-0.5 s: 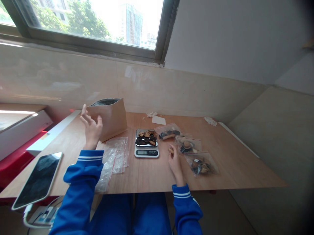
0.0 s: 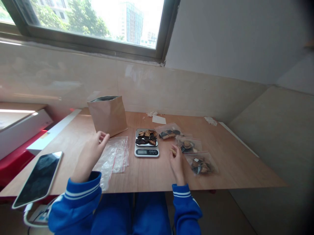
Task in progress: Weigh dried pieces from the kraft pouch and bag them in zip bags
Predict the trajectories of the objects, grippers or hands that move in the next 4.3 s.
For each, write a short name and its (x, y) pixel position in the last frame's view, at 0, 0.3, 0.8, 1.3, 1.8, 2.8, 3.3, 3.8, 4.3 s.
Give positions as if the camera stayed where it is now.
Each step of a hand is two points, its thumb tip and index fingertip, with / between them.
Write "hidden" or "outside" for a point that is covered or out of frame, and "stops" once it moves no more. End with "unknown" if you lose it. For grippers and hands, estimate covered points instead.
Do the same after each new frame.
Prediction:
clear zip bag: hidden (114, 157) (119, 152) (124, 149) (126, 145) (127, 145) (130, 147) (126, 143) (126, 144)
small bunch of dark dried pieces: (152, 140) (152, 140) (152, 140) (152, 140) (153, 140) (150, 140) (134, 140) (123, 141) (125, 148)
dark dried slice: hidden hidden hidden hidden hidden hidden hidden (145, 140) (159, 138)
left hand: (109, 137)/(107, 140) (112, 163)/(107, 165) (125, 150)/(122, 156) (120, 141)/(120, 149) (125, 134)/(124, 142) (123, 137)/(123, 146) (125, 138)/(125, 146) (118, 138)/(121, 146) (117, 138)/(121, 146)
right hand: (172, 152)/(172, 146) (171, 152)/(170, 147) (152, 154)/(149, 153) (149, 146)/(147, 144) (152, 142)/(150, 138) (156, 141)/(152, 139) (135, 138)/(133, 140) (153, 134)/(146, 130) (160, 140)/(156, 135)

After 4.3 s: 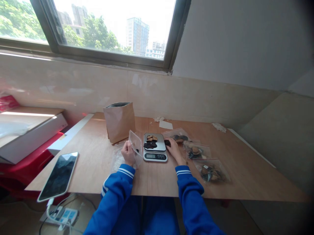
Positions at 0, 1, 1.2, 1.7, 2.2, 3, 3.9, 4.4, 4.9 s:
dark dried slice: (167, 143) (138, 149) (139, 151) (138, 151) (139, 151) hidden hidden hidden hidden
bunch of brown dried pieces: (151, 138) (151, 138) (151, 138) (151, 140) (155, 136) (135, 138) (134, 144) (134, 143) (133, 141)
flat black dried slice: (149, 146) (149, 146) (149, 146) (149, 146) (149, 146) hidden (147, 142) (143, 135) (131, 139)
right hand: (168, 145)/(164, 140) (139, 142)/(139, 148) (147, 140)/(148, 135) (148, 140)/(149, 139) (156, 127)/(155, 131) (134, 138)/(133, 136) (146, 144)/(146, 141) (138, 137)/(137, 134) (141, 144)/(143, 136)

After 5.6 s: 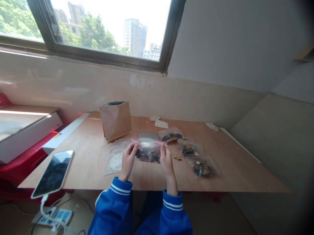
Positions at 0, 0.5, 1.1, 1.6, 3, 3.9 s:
clear zip bag: (148, 151) (148, 156) (147, 160) stops
bunch of brown dried pieces: (149, 155) (149, 159) (148, 162) stops
left hand: (138, 145)/(140, 145) (134, 145)/(136, 146) (134, 148)/(134, 149) (138, 150)/(137, 150) (140, 151)/(140, 150) (143, 153)/(142, 153)
right hand: (163, 144)/(154, 144) (162, 146)/(158, 149) (163, 150)/(160, 150) (163, 153)/(161, 152) (159, 153)/(158, 153) (156, 154)/(155, 155)

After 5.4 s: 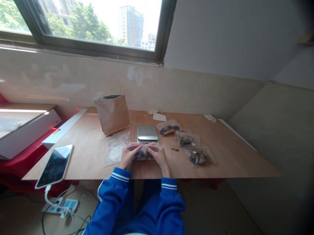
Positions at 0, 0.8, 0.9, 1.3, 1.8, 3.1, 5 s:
kraft pouch with red label: (112, 115) (112, 115) (112, 115) (112, 115) (112, 115) (112, 115) (122, 134)
clear zip bag: (144, 153) (144, 152) (144, 151) (145, 153) (148, 151) (171, 132) (171, 132)
tan dried piece: (175, 149) (175, 149) (175, 149) (175, 149) (175, 149) (153, 132) (151, 132)
bunch of brown dried pieces: hidden hidden hidden (145, 155) (149, 154) (171, 134) (171, 134)
left hand: (143, 147)/(143, 146) (143, 146)/(143, 146) (143, 146)/(143, 146) (141, 143)/(142, 146) (133, 140)/(143, 144) (124, 139)/(130, 144) (124, 144)/(125, 141)
right hand: (146, 147)/(145, 147) (145, 146)/(145, 147) (146, 145)/(146, 148) (150, 144)/(147, 146) (165, 139)/(159, 146) (158, 131)/(157, 129) unknown

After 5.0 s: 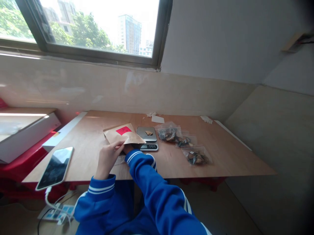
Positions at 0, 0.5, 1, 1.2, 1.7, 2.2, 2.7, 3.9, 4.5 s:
handful of tan and black dried pieces: hidden hidden hidden hidden hidden (128, 144) (133, 144) (146, 134) (148, 134)
left hand: (123, 145)/(125, 142) (124, 143)/(125, 139) (124, 143)/(126, 139) (123, 143)/(124, 139) (121, 142)/(122, 138) (120, 141)/(120, 137) (119, 141)/(119, 137) (113, 140)/(114, 138) (113, 140)/(113, 139)

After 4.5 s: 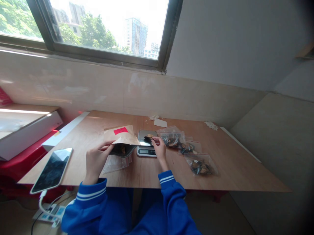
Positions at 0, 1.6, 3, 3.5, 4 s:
few dark dried pieces: hidden hidden (152, 143) (149, 133) (145, 133)
right hand: (153, 140)/(152, 139) (121, 147)/(116, 143) (153, 143)/(151, 141) (153, 135)/(152, 132) (148, 133)/(144, 130)

